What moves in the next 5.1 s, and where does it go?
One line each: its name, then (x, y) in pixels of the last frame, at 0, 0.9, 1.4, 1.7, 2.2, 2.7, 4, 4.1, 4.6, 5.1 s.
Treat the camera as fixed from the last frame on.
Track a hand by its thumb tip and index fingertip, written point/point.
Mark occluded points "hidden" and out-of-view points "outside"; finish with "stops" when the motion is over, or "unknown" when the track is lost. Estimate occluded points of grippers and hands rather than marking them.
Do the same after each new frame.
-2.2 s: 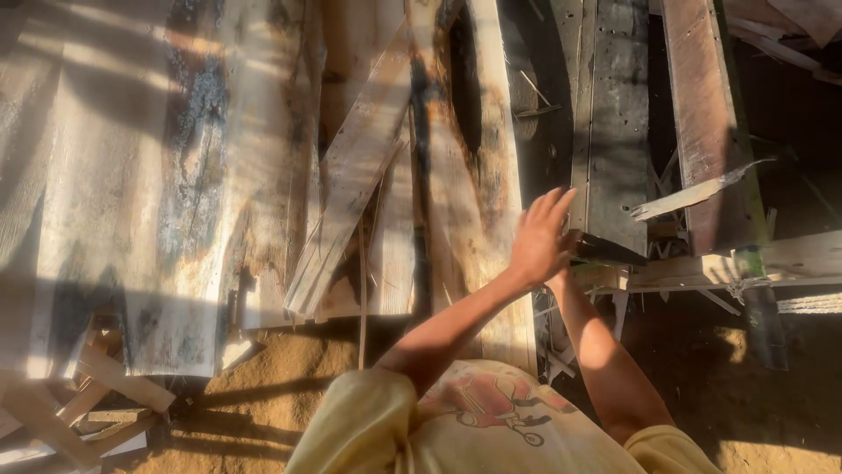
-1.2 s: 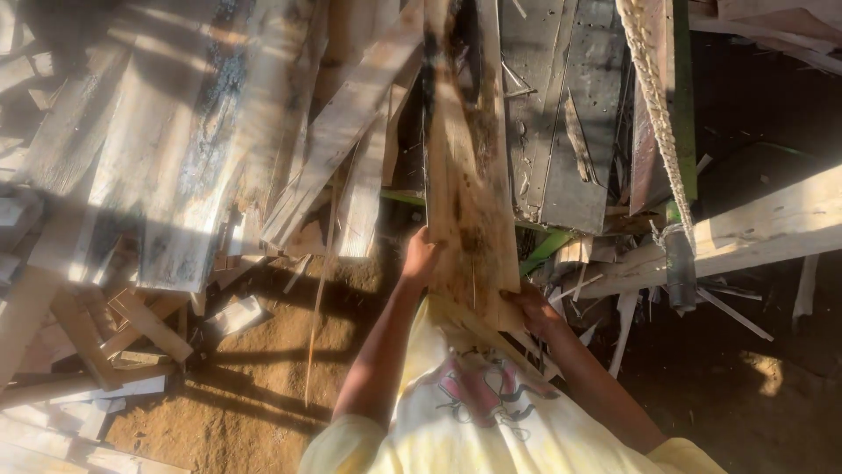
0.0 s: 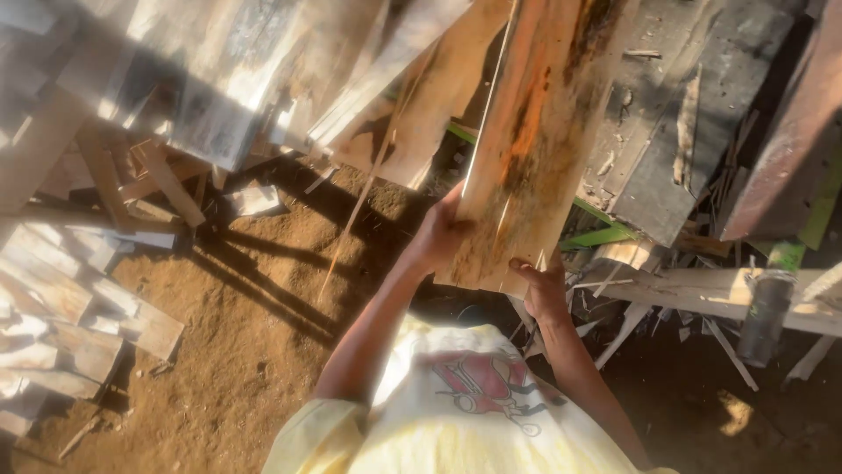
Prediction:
wide veneer sheet with dark knot hole: (537, 138) outside hidden hidden hidden hidden hidden hidden hidden hidden
long narrow veneer strip: (392, 63) (392, 63) (392, 63) (392, 63) (392, 63) (431, 48) (569, 113) (588, 113) (675, 186) (680, 180)
left hand: (473, 221)/(475, 171) outside (315, 253)/(319, 246) (381, 244)/(375, 228) (385, 193)/(379, 171) (375, 168)/(374, 157) (535, 157)/(532, 156) (546, 161)/(538, 153) (598, 207)/(596, 200) (586, 213)/(577, 219)
right hand: (518, 261)/(534, 228) (60, 401)/(32, 373) (374, 240)/(380, 218) (511, 249)/(529, 236) (451, 233)/(463, 221) (414, 157)/(432, 159) (551, 250)/(558, 233) (555, 274)/(567, 254) (558, 327)/(567, 309) (582, 283)/(586, 272)

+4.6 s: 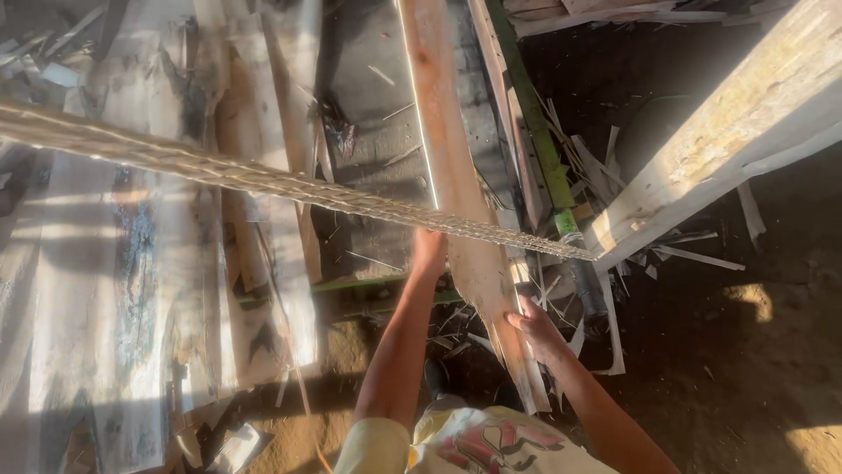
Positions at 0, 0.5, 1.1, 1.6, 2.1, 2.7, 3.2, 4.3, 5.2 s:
long narrow veneer strip: (454, 178) (456, 173) (449, 144) (493, 145) (503, 155) (502, 158) (505, 163) (470, 156) (463, 152)
green cutter lever with blade: (533, 132) (533, 132) (533, 132) (576, 138) (582, 104) (568, 120) (568, 123) (567, 131) (567, 121)
small jagged wood scrap: (488, 148) (488, 148) (504, 171) hidden hidden hidden hidden hidden hidden
left hand: (447, 221)/(446, 216) (450, 228)/(453, 236) (446, 228)/(444, 227) (474, 217)/(470, 223) (491, 262)/(491, 254) (488, 243)/(499, 249) (502, 252)/(499, 244) (466, 251)/(429, 232) (451, 185)/(447, 173)
right hand: (511, 319)/(508, 299) (499, 272)/(497, 262) (533, 193)/(531, 194) (606, 282)/(611, 275) (590, 279)/(598, 243) (584, 279)/(600, 245) (584, 278)/(600, 253) (578, 280)/(592, 266) (584, 277)/(598, 263)

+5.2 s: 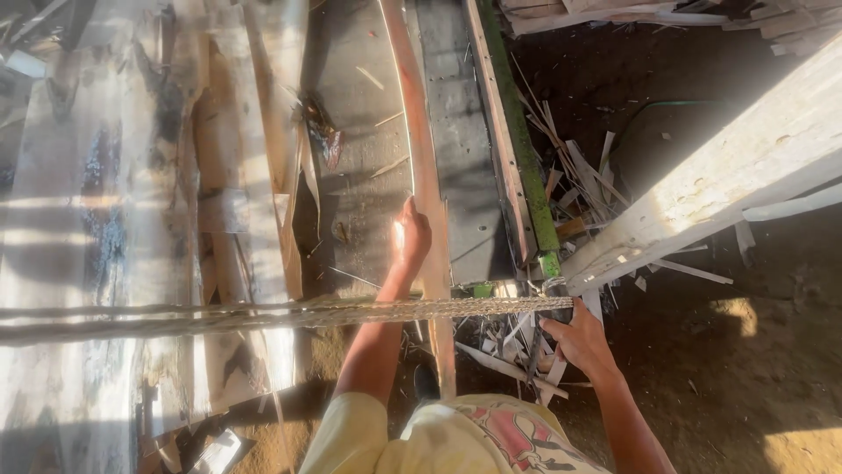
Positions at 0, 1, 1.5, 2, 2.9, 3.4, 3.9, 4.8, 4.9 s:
long narrow veneer strip: (424, 178) (470, 198) (475, 195) (477, 211) (431, 225) (433, 222) (437, 223) (478, 214) (480, 206)
green cutter lever with blade: (524, 158) (533, 159) (528, 167) (537, 168) (533, 160) (533, 160) (533, 160) (530, 176) (531, 168)
left hand: (415, 209)/(411, 196) (459, 255)/(451, 228) (461, 248)/(453, 223) (465, 252)/(462, 243) (415, 205)/(411, 199) (408, 192)/(400, 183) (398, 171)/(390, 159) (473, 280)/(456, 250) (476, 276)/(458, 246)
right hand: (544, 322)/(562, 302) (555, 314)/(566, 286) (550, 319)/(564, 285) (558, 315)/(554, 304) (579, 448)/(574, 433) unknown

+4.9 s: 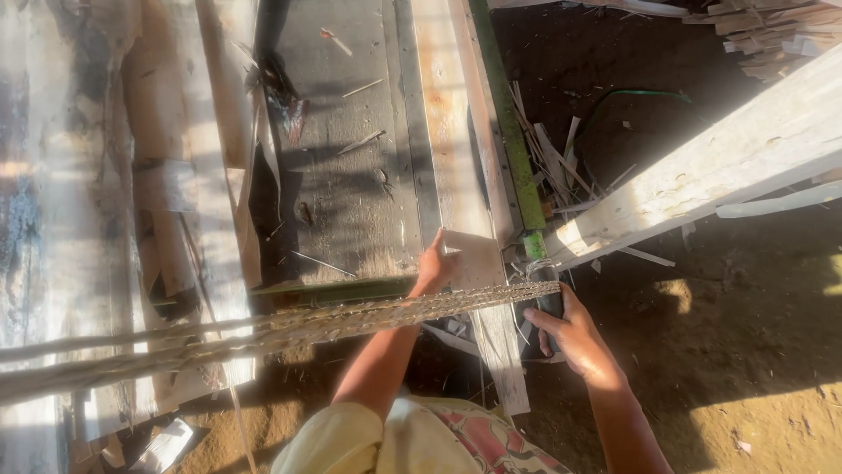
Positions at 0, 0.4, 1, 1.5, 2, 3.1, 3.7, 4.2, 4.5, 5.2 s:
long narrow veneer strip: (460, 184) (462, 166) (459, 169) (461, 174) (463, 185) (433, 186) (239, 184) (262, 221) (275, 223) (266, 162)
green cutter lever with blade: (516, 145) (514, 144) (509, 161) (512, 162) (509, 175) (517, 190) (519, 181) (513, 185) (527, 171) (502, 183)
left hand: (456, 257)/(438, 226) (452, 230)/(438, 198) (454, 223)/(436, 192) (454, 229)/(438, 196) (460, 234)/(441, 202) (438, 219)/(436, 215) (378, 193)/(375, 189) (353, 210)/(357, 211) (391, 209)/(391, 211) (394, 231)/(394, 233)
right hand: (534, 310)/(534, 294) (530, 310)/(545, 271) (524, 311)/(540, 276) (521, 319)/(545, 283) (527, 319)/(547, 288) (529, 322)/(545, 296) (528, 317)/(544, 288) (519, 314)/(544, 290) (538, 304)/(550, 278) (516, 327)/(529, 305)

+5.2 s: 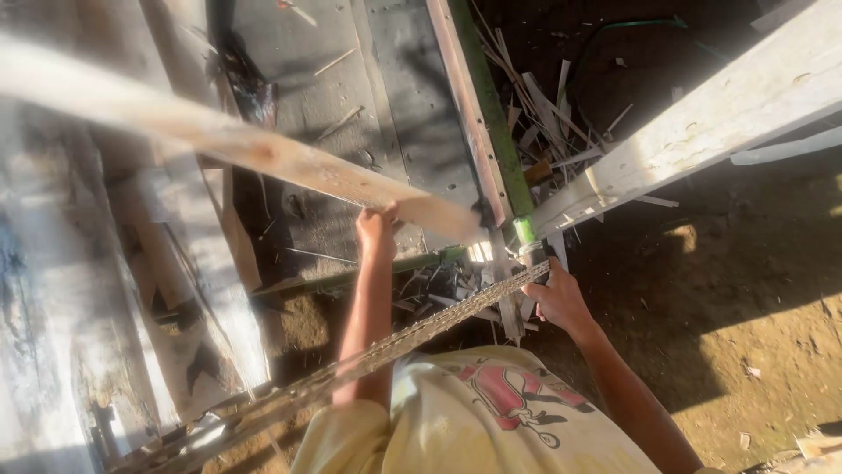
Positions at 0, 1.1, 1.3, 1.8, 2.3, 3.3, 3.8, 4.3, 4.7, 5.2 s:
long narrow veneer strip: (243, 145) (290, 218) (301, 220) (246, 212) (248, 189) (297, 294) (237, 357) hidden hidden hidden
green cutter lever with blade: (500, 138) (519, 135) (526, 133) (523, 139) (542, 126) (419, 132) stops
left hand: (391, 203)/(392, 204) (284, 258)/(297, 259) (302, 225)/(317, 226) (259, 202)/(264, 202) (258, 182)/(261, 183) (282, 294)/(285, 286) (261, 377)/(264, 364) outside (294, 369)/(285, 356) (342, 341)/(340, 334)
right hand: (527, 287)/(538, 263) (537, 273)/(550, 254) (547, 276)/(555, 255) (531, 271)/(551, 244) (566, 275)/(572, 244) (512, 277)/(517, 253) (454, 318)/(452, 304) outside (410, 375)/(413, 360) (455, 269)/(454, 258)

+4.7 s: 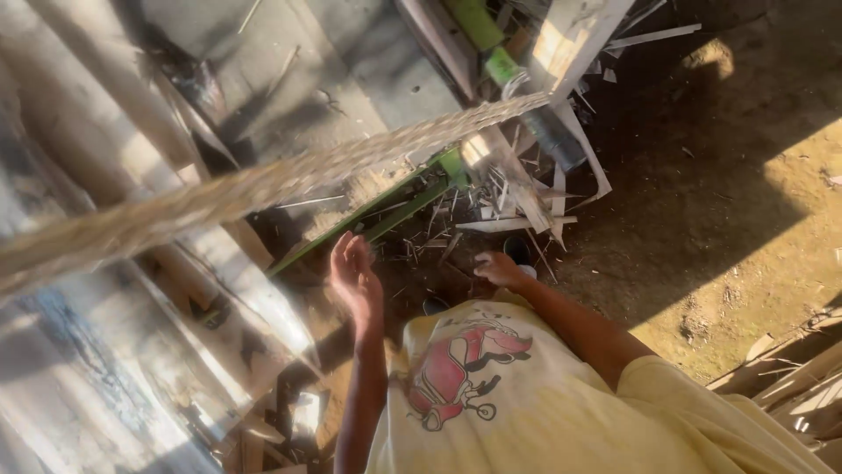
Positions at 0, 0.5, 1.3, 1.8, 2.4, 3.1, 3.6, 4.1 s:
long thin pale veneer offcut: hidden (517, 36) (512, 49) (554, 10) outside hidden hidden hidden
left hand: (360, 248)/(350, 237) (405, 231)/(402, 225) (409, 281)/(405, 274) (407, 230)/(404, 226) (408, 62)/(391, 45) (413, 52)/(379, 37) (413, 55)/(383, 32) (410, 60)/(383, 39)
right hand: (474, 274)/(476, 261) (520, 160)/(518, 151) (534, 194)/(532, 191) (568, 155)/(571, 148) (545, 15)/outside (513, 61)/(516, 58) (510, 84)/(514, 79) (507, 86)/(514, 76)

